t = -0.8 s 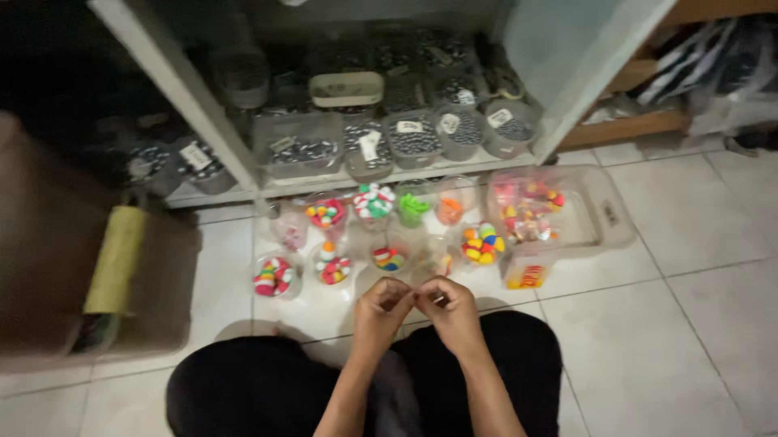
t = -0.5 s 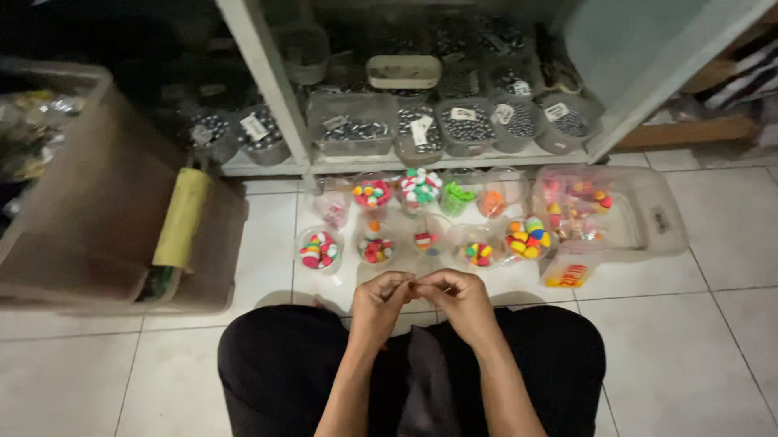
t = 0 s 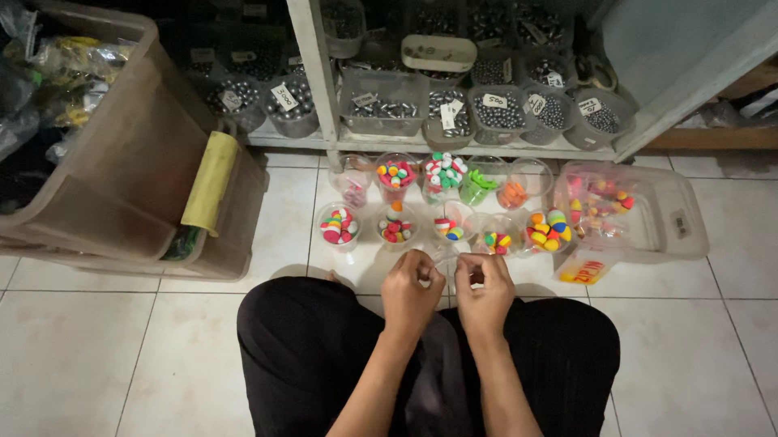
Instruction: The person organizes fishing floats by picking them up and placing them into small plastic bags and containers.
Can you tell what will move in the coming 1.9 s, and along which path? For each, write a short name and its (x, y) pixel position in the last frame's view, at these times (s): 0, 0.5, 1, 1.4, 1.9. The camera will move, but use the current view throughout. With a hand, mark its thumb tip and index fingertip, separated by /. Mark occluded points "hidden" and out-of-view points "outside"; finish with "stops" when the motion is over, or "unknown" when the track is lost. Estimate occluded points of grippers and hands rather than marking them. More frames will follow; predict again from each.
small clear plastic bag: (447, 267) (447, 286) (438, 290) (443, 278) (453, 266)
left hand: (431, 271)/(429, 266) (452, 313)/(449, 271) (455, 301)/(437, 262) (460, 283)/(443, 248) (467, 268)/(450, 233)
right hand: (464, 261)/(465, 256) (454, 281)/(455, 274) (453, 281)/(458, 278) (556, 228)/(563, 224) (557, 219)/(577, 217)

